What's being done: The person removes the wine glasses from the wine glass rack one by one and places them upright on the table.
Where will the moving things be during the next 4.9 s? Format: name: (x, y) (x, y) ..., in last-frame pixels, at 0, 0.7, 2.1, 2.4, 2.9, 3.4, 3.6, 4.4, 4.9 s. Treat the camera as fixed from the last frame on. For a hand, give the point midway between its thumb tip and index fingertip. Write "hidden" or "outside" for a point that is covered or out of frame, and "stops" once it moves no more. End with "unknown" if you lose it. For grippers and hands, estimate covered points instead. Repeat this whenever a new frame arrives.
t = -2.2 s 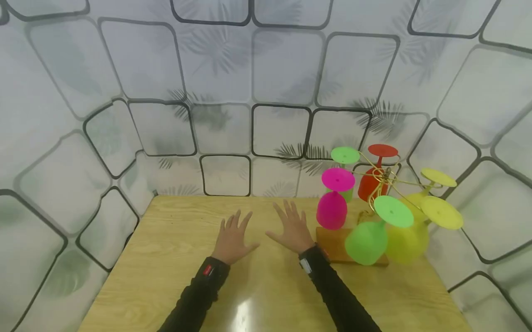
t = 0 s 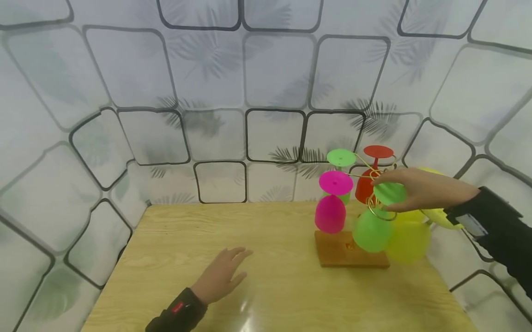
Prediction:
green plastic wine glass: (377, 224) (369, 248) (217, 205) (222, 204) (212, 206) (196, 207) stops
left hand: (249, 262) (252, 262) (222, 236) (214, 208) (211, 203) (195, 203) (194, 202) (270, 251) (283, 279)
right hand: (376, 200) (368, 222) (247, 205) (251, 231) (253, 237) (260, 238) (259, 240) (284, 249) (419, 162)

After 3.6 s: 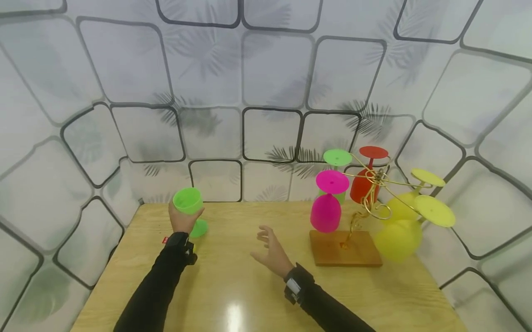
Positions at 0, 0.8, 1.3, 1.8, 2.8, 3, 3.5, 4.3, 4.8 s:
red plastic wine glass: (366, 181) (366, 181) (366, 181) (366, 181) (377, 178) (373, 178) (351, 168) (289, 157) (236, 176)
left hand: (189, 201) (267, 250) (279, 278) (277, 286) (272, 284) (272, 283) (265, 280) (259, 281) (260, 281)
right hand: (255, 239) (281, 248) (415, 162) (370, 139) (377, 149) (373, 148) (345, 141) (285, 128) (226, 148)

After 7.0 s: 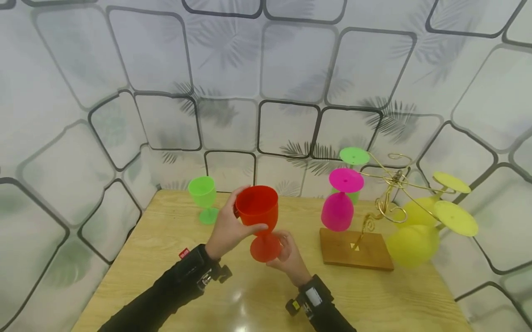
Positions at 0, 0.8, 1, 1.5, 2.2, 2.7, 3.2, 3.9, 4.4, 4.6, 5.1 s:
red plastic wine glass: (259, 217) (236, 193) stops
yellow plastic wine glass: (419, 241) (419, 241) (419, 241) (419, 241) (419, 241) (419, 241) (425, 235) (417, 217) (440, 227) (441, 240) (349, 231)
left hand: (259, 204) (235, 186) (234, 186) (235, 209) (247, 252) (273, 248) (295, 248) (295, 244) (294, 245) (293, 245) (286, 242)
right hand: (270, 244) (290, 248) (290, 249) (291, 251) (302, 252) (436, 210) (444, 210) (435, 187) (463, 198) (454, 210) (352, 197)

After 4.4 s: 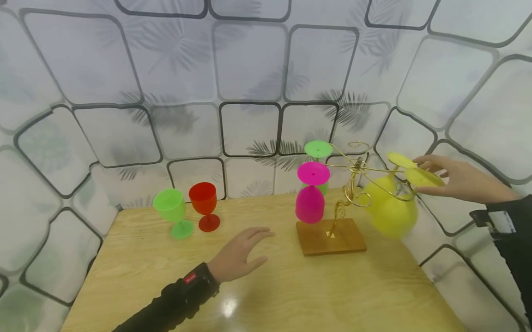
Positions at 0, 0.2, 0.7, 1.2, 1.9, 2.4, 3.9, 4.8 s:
yellow plastic wine glass: (398, 208) (401, 221) (318, 222) (249, 185) (202, 179) (224, 199) (202, 225) (186, 223)
left hand: (271, 245) (270, 245) (263, 244) (251, 236) (225, 225) (216, 209) (203, 220) (186, 219)
right hand: (414, 177) (409, 189) (320, 190) (238, 156) (237, 174) (259, 213) (263, 233) (266, 236)

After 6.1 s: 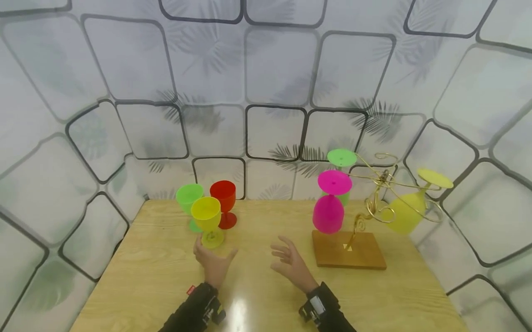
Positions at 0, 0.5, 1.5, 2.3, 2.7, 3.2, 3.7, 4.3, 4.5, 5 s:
yellow plastic wine glass: (410, 207) (410, 207) (409, 206) (413, 207) (397, 193) (407, 190) (438, 217) (419, 269) (396, 274) (301, 261)
left hand: (219, 239) (272, 267) (272, 289) (272, 290) unknown
right hand: (275, 249) (278, 255) (423, 172) (422, 169) (408, 160) (422, 158) (453, 184) (434, 239) (407, 244) (304, 235)

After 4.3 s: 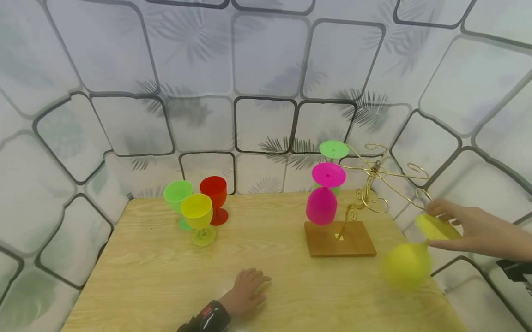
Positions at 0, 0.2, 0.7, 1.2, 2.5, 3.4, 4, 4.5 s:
yellow plastic wine glass: (413, 258) (394, 265) (303, 259) (233, 227) (232, 215) (234, 220) stops
left hand: (269, 287) (268, 286) (264, 285) (248, 265) (231, 211) (240, 235) (293, 231) (327, 172)
right hand: (425, 228) (401, 234) (301, 231) (262, 207) (270, 254) (270, 260) (274, 278) (278, 280)

